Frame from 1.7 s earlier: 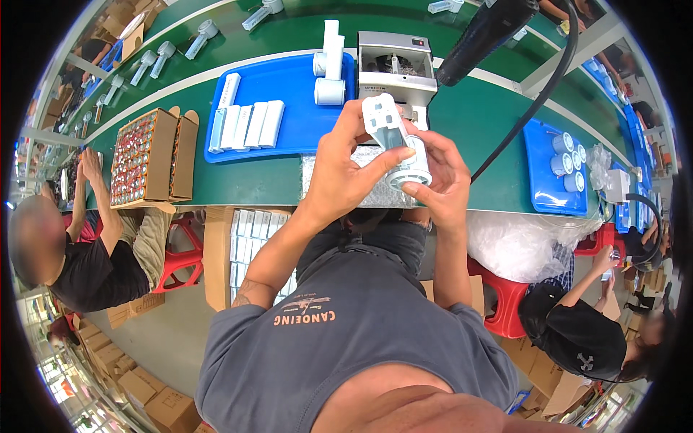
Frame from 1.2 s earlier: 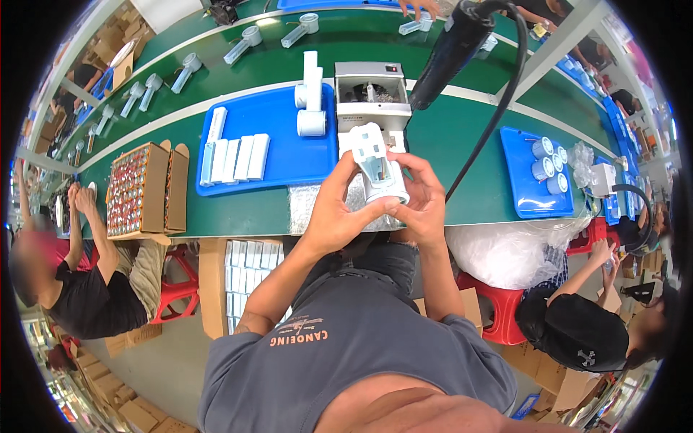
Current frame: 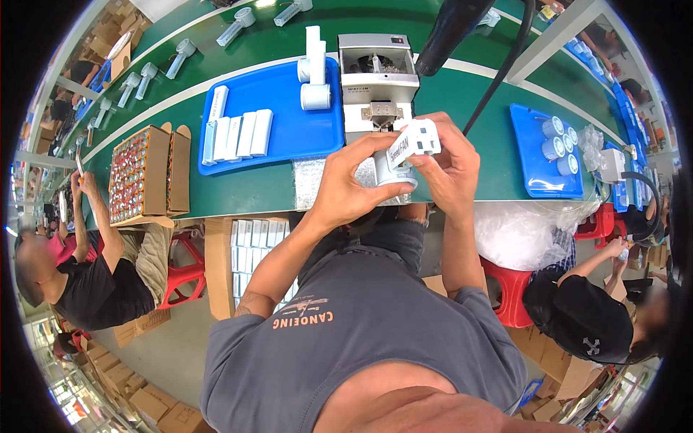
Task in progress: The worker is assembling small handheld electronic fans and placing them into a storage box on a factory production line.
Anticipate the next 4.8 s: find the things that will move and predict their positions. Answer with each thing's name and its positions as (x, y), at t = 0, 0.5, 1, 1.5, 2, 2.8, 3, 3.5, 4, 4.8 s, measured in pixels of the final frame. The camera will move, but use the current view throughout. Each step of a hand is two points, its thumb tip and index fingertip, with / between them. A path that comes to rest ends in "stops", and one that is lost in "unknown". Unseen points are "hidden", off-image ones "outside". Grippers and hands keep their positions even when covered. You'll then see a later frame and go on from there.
light blue fan assembly: (404, 155) (394, 147) (379, 150) (393, 188) (409, 228) (324, 106) (314, 108) stops
light blue fan handle shell: (219, 103) (219, 103) (219, 103) (219, 103) (219, 103) (219, 103) (218, 100) (217, 95) (270, 119) (329, 141)
light blue cylindrical fan head: hidden hidden hidden hidden hidden hidden hidden (554, 143) (540, 215) (407, 181)
left hand: (408, 193)/(401, 145) (404, 186)/(393, 141) (387, 183)/(374, 147) (375, 205)/(395, 192) (405, 254)/(417, 222) (327, 123)/(311, 109) (244, 97)/(236, 91) (219, 108)/(203, 101) (291, 136)/(273, 117) (342, 160)/(334, 137)
right hand: (402, 155)/(408, 128) (396, 148)/(402, 128) (397, 169)/(392, 156) (407, 207)/(409, 200) (454, 217)/(448, 211) (473, 200)/(460, 186) (526, 201)/(510, 201) (544, 139)/(562, 150) (543, 240)/(545, 190) (390, 189)/(406, 157)

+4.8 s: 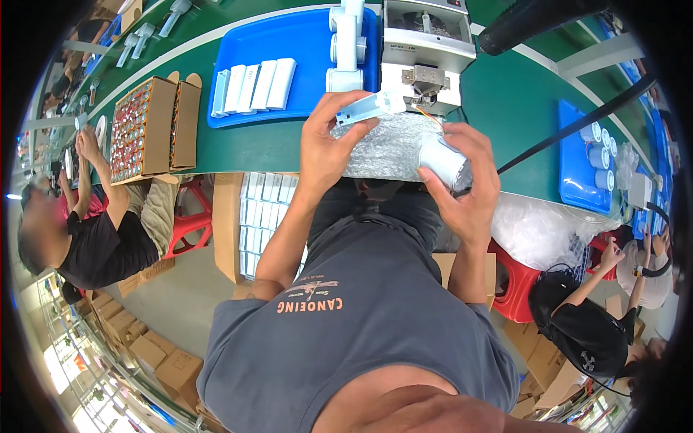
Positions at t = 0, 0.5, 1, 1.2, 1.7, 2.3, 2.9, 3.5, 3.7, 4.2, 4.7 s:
light blue fan handle shell: (366, 107) (370, 114) (383, 132) (385, 130) (387, 109) (392, 109) (387, 117) (395, 119) (408, 114) (396, 102) (439, 123)
light blue cylindrical fan head: (445, 162) (436, 158) (440, 175) (435, 179) (430, 163) (434, 150) (430, 154) (430, 159) (433, 157) (426, 144) (412, 148)
left hand: (373, 125)/(366, 97) (365, 128)/(369, 103) (363, 134)/(394, 119) (382, 149)/(402, 113) (414, 142)/(395, 96) (420, 141)/(404, 100) (421, 147)/(406, 103) (426, 154)/(415, 110) (436, 177)/(422, 110) (428, 160)/(411, 100) (431, 165)/(420, 111)
right hand: (424, 167)/(449, 136) (420, 171)/(436, 140) (439, 186)/(411, 129) (450, 182)/(409, 132) (452, 170)/(421, 129) (460, 153)/(429, 124) (464, 151)/(422, 128) (464, 159)/(421, 133) (464, 153)/(425, 127) (456, 143)/(431, 117) (459, 147)/(453, 116)

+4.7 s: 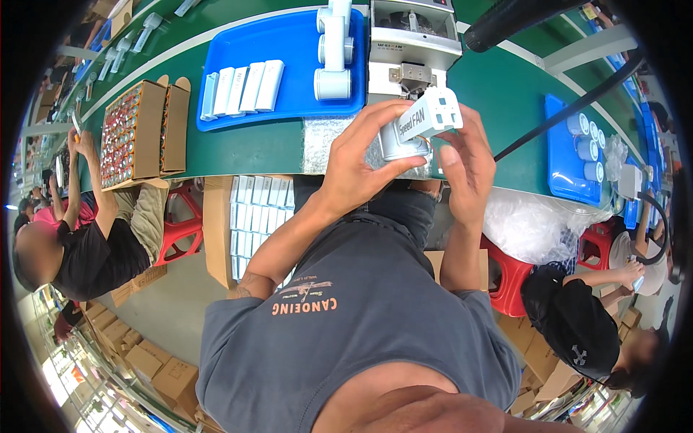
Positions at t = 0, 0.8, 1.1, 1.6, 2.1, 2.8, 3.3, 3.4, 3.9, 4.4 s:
light blue fan handle shell: (427, 116) (436, 146) (459, 163) (510, 239) (529, 30) outside outside outside hidden hidden
light blue cylindrical fan head: (401, 143) (396, 160) (407, 176) (458, 254) (503, 1) outside outside outside hidden hidden
light blue fan handle shell: (252, 87) (252, 87) (252, 87) (252, 87) (252, 87) (252, 87) (252, 87) (254, 76) (270, 67) (246, 93)
left hand: (420, 162)/(408, 108) (410, 180)/(411, 134) (410, 204)/(418, 137) (438, 210)/(457, 199) (368, 157)/(367, 155) (359, 171)/(360, 168) (276, 92)/(264, 85) (282, 96)/(262, 84) (269, 77)/(253, 76) (219, 89)/(220, 69)
right hand: (447, 143)/(440, 112) (438, 152)/(443, 116) (456, 158)/(459, 127) (517, 215)/(502, 223) (538, 33)/(527, 36) outside (491, 60)/(492, 50) (506, 95)/(507, 89) (574, 164)/(574, 160) (576, 134)/(581, 133)

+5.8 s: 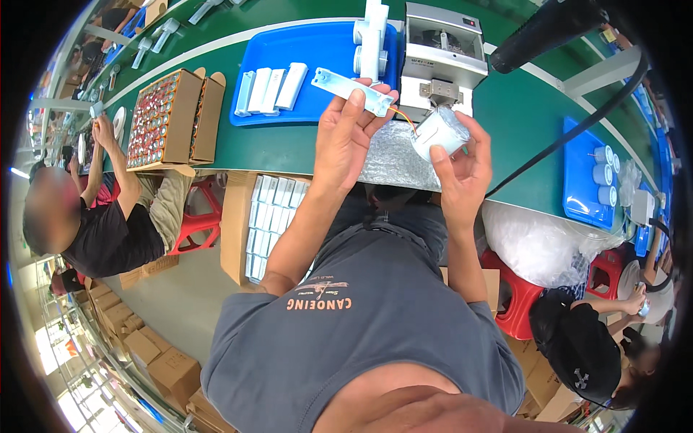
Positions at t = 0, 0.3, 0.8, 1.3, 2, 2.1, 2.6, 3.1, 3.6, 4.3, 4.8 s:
light blue fan handle shell: (353, 92) (352, 90) (378, 100) (383, 112) (421, 122) (407, 123) (399, 101) (418, 134) (405, 103) (390, 141) (488, 230)
light blue cylindrical fan head: (440, 134) (434, 133) (420, 146) (422, 151) (411, 153) (412, 153) (410, 149) (386, 159) (403, 163) (373, 198) (438, 229)
left hand: (357, 91)/(370, 82) (360, 92)/(367, 79) (404, 128)/(384, 81) (410, 143)/(391, 91) (427, 179)/(409, 117) (416, 174)/(397, 115) (416, 161)/(401, 115) (411, 162)/(402, 123) (403, 158)/(400, 126) (404, 158)/(421, 153) (460, 213)/(449, 223)
right hand: (433, 149)/(459, 115) (428, 145)/(452, 112) (421, 160)/(423, 117) (426, 168)/(429, 121) (419, 174)/(426, 123) (413, 174)/(424, 123) (409, 163)/(426, 122) (411, 152)/(420, 145) (458, 160)/(460, 159) (445, 165)/(458, 150) (518, 218)/(496, 218)

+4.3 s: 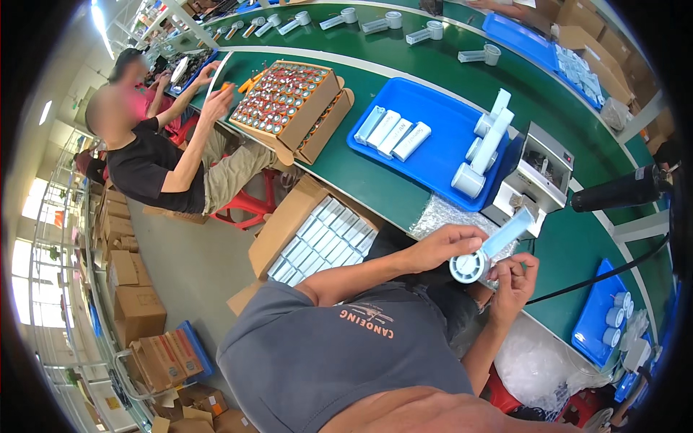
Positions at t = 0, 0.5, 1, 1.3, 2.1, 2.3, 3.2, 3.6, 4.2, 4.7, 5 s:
light blue fan handle shell: (507, 233) (514, 324) (603, 307) (641, 178) (595, 121) (595, 121) (595, 121) (595, 121) hidden hidden hidden
light blue cylindrical fan head: (468, 265) (497, 306) (590, 307) (606, 147) (592, 110) (592, 110) (592, 110) (592, 110) hidden hidden hidden
light blue fan handle shell: (412, 141) (412, 141) (412, 141) (412, 141) (412, 141) (412, 141) (412, 141) (412, 141) (413, 134) (428, 189) (450, 191)
light blue cylindrical fan head: hidden hidden (613, 330) (613, 330) (613, 330) (613, 330) (613, 330) (613, 330) (613, 330) (584, 356) (486, 278)
left hand: (478, 245)/(489, 246) (498, 306)/(483, 311) (489, 294)/(489, 297) (448, 248)/(443, 247) outside/(529, 431) outside/(521, 432) (384, 193)/(374, 202) (422, 150)/(412, 142) (410, 141)/(405, 135) (418, 191)/(419, 169) (439, 180)/(453, 179)
right hand: (502, 264)/(515, 256) (536, 326)/(519, 321) (593, 309)/(579, 315) (606, 172)/(598, 167) (584, 187)/(592, 172) (585, 212)/(593, 195) (556, 289)/(558, 287) (561, 307)/(562, 304) (600, 329)/(611, 332) (580, 370)/(598, 353) (491, 286)/(491, 260)

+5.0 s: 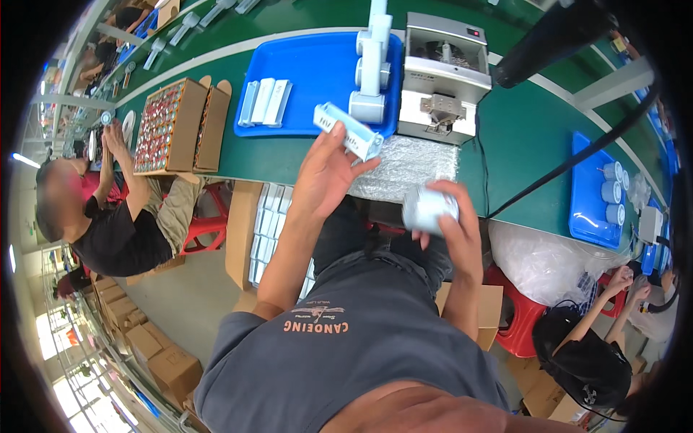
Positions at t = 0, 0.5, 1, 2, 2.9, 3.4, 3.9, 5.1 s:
light blue fan handle shell: (348, 131) (334, 127) (357, 127) (419, 154) (396, 120) (409, 141) (407, 130) (544, 32)
light blue cylindrical fan head: (430, 210) (400, 154) (390, 157) (394, 160) (397, 157) (377, 165) (391, 184) (529, 13)
left hand: (331, 125)/(353, 115) (357, 132)/(341, 104) (381, 144)/(363, 108) (410, 178)/(402, 136) (411, 168)/(393, 140) (399, 165)/(381, 137) (381, 166)/(399, 148) (340, 157)/(339, 155)
right hand: (440, 217)/(431, 186) (399, 151)/(404, 137) (384, 175)/(402, 136) (424, 163)/(418, 136) (416, 166)/(416, 140) (391, 167)/(396, 162) (420, 166)/(419, 166) (553, 34)/(546, 36)

